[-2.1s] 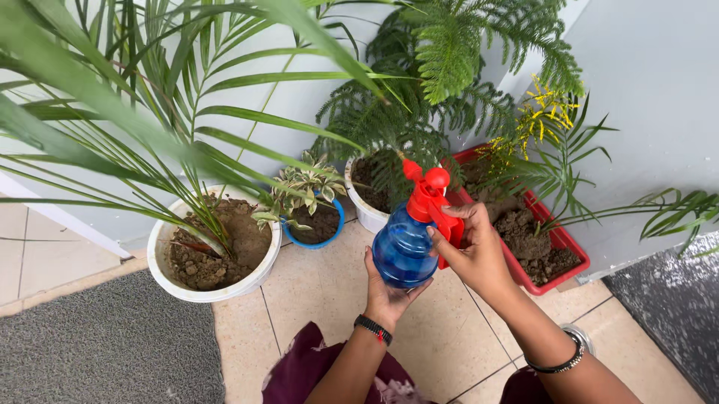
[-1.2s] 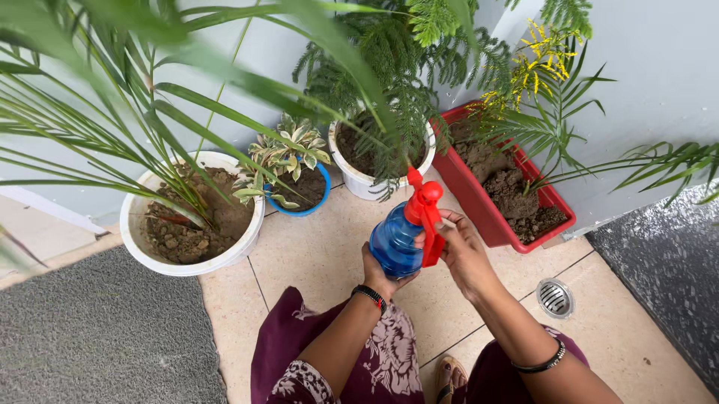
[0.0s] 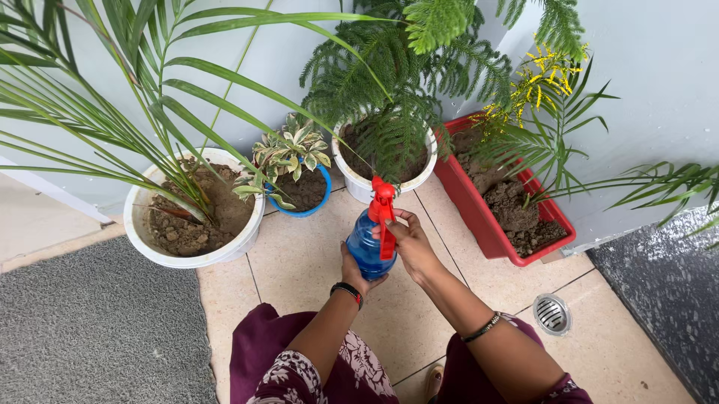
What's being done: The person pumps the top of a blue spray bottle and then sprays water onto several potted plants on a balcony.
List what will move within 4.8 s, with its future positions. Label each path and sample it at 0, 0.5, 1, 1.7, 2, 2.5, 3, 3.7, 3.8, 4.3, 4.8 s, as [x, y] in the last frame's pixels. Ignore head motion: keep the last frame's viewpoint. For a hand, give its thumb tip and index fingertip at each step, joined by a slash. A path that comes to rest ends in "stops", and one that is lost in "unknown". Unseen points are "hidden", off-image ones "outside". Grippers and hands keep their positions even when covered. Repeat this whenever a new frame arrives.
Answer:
blue spray bottle with red pump top: [374, 233] [378, 228] [405, 260] [439, 225] [446, 215] [445, 218] [450, 221] [416, 212] [400, 212] [341, 204] [327, 192]
left hand: [340, 243]/[366, 247] [344, 235]/[369, 240] [373, 270]/[394, 277] [401, 236]/[415, 243] [408, 225]/[420, 232] [407, 227]/[417, 237] [415, 232]/[427, 240] [373, 212]/[392, 221] [351, 211]/[379, 216] [294, 212]/[323, 203] [298, 208]/[318, 201]
right hand: [388, 219]/[391, 212] [398, 214]/[399, 208] [424, 240]/[423, 235] [479, 212]/[471, 208] [488, 200]/[478, 197] [486, 202]/[481, 201] [487, 204]/[482, 201] [460, 211]/[454, 193] [448, 212]/[440, 187] [360, 187]/[362, 152] [346, 128]/[340, 103]

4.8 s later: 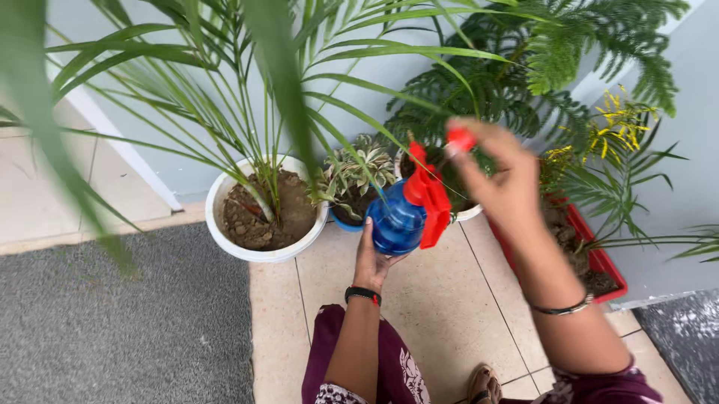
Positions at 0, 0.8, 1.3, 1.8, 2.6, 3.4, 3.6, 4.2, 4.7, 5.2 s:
blue spray bottle with red pump top: [406, 209] [392, 218] [385, 220] [390, 222] [385, 222] [401, 256] [398, 256] [388, 266] [386, 263] [389, 259]
left hand: [367, 219]/[381, 216] [351, 229]/[369, 225] [346, 229]/[363, 225] [348, 231]/[364, 227] [344, 236]/[359, 234] [366, 273]/[379, 285] [363, 271]/[375, 281] [356, 285]/[378, 287] [355, 285]/[374, 291] [354, 276]/[366, 288]
right hand: [456, 154]/[456, 131] [417, 178]/[416, 156] [407, 180]/[408, 161] [419, 177]/[420, 158] [416, 195]/[421, 186] [423, 230]/[413, 255] [423, 232]/[412, 254] [401, 239]/[394, 261] [400, 234]/[394, 257] [412, 225]/[400, 250]

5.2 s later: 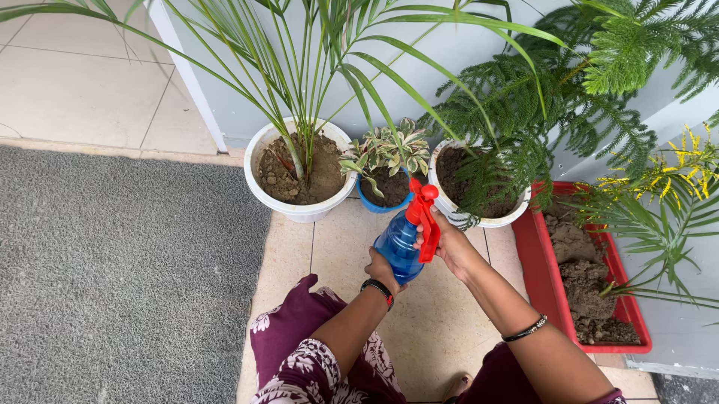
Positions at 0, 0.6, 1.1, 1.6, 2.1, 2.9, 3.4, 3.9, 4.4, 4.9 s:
left hand: [368, 247]/[376, 263] [366, 243]/[372, 261] [368, 242]/[372, 261] [368, 241]/[375, 258] [363, 239]/[372, 255] [357, 238]/[364, 254] [362, 231]/[378, 242] [358, 236]/[372, 248] stops
right hand: [437, 208]/[419, 230] [440, 206]/[420, 227] [441, 208]/[419, 227] [436, 207]/[417, 226] [432, 203]/[413, 222] [426, 209]/[406, 225] [432, 215]/[411, 230] [424, 217]/[406, 232] stops

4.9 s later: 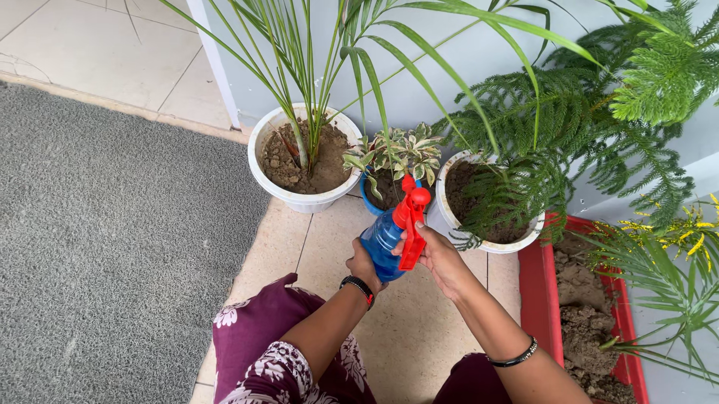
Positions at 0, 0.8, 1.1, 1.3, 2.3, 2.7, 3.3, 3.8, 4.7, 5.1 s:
blue spray bottle with red pump top: [393, 235] [396, 239] [398, 236] [395, 227] [334, 218] [336, 209] [339, 210] [332, 209] [331, 194] [338, 200]
left hand: [355, 235]/[366, 250] [355, 235]/[360, 252] [358, 230]/[370, 245] [351, 228]/[371, 235] [287, 218]/[317, 211] [287, 207]/[315, 199] [292, 212]/[318, 206] [280, 214]/[306, 208] [283, 193]/[310, 194] [293, 204]/[324, 201]
right hand: [422, 221]/[403, 235] [427, 226]/[405, 238] [428, 226]/[410, 237] [432, 220]/[414, 231] [363, 183]/[352, 155] [425, 137]/[424, 110] [412, 138]/[413, 109] [382, 183]/[382, 153] [375, 181]/[354, 192] [372, 187]/[356, 205]

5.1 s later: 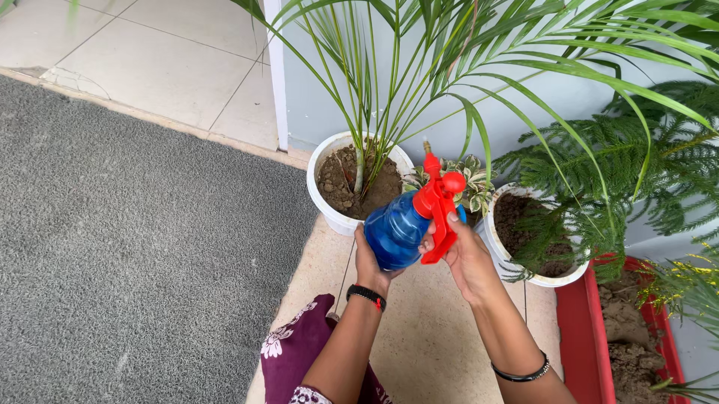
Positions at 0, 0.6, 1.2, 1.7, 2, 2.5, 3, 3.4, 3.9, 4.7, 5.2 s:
blue spray bottle with red pump top: [407, 223] [401, 251] [408, 252] [399, 228] [414, 223] [408, 292] outside outside outside outside outside
left hand: [357, 224]/[383, 222] [365, 274]/[393, 262] [371, 271]/[398, 262] [355, 247]/[386, 233] [355, 244]/[402, 237] [302, 269]/[382, 275] [179, 127]/[294, 170] [156, 74]/[267, 104] [130, 9]/[215, 75] outside/[202, 45] outside/[221, 53]
right hand: [454, 214]/[433, 230] [433, 232]/[418, 252] [437, 232]/[424, 253] [449, 212]/[429, 233] [487, 210]/[458, 236] [530, 278]/[467, 285] unknown

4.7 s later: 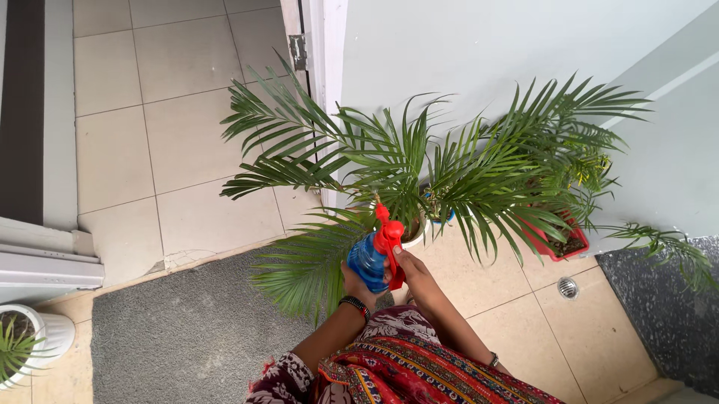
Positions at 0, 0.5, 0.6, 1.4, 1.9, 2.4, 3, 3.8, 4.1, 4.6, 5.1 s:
blue spray bottle with red pump top: [375, 255] [392, 253] [395, 253] [404, 265] [410, 266] [414, 289] [434, 262] [487, 233] [486, 227] [479, 231] [464, 245]
left hand: [342, 260]/[368, 262] [355, 254]/[376, 260] [357, 251]/[370, 263] [366, 272]/[384, 272] [371, 277]/[385, 281] [376, 298]/[393, 292] [393, 269]/[407, 268] [434, 238]/[441, 242] [436, 239]/[443, 240] [432, 236]/[440, 238] [418, 246]/[431, 250]
right hand: [400, 249]/[386, 266] [423, 242]/[405, 259] [429, 241]/[411, 258] [434, 250]/[422, 270] [445, 253]/[432, 271] [450, 274]/[439, 294] [475, 245]/[457, 264] [550, 218]/[523, 233] [545, 212]/[520, 218] [529, 223]/[503, 232] [508, 240]/[484, 245]

